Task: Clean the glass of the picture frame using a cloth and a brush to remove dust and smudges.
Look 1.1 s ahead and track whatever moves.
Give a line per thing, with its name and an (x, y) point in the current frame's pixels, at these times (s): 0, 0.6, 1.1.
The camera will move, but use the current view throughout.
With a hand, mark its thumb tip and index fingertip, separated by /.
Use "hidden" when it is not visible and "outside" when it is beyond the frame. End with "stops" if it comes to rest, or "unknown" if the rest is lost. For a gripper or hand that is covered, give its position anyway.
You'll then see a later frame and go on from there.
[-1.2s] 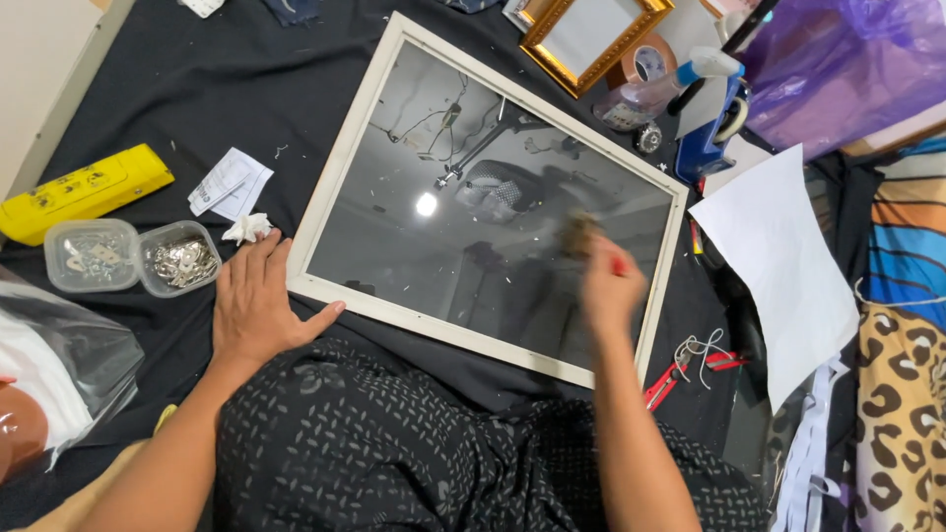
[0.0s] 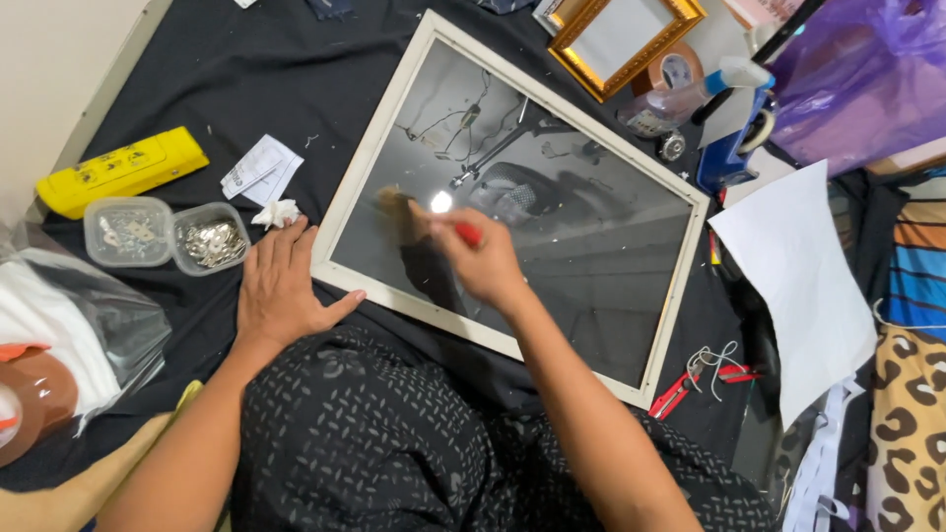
paintbrush with red handle: (418, 216) (395, 241) (528, 91)
right hand: (431, 228)/(431, 222) (396, 221)/(390, 229) (549, 85)/(547, 86)

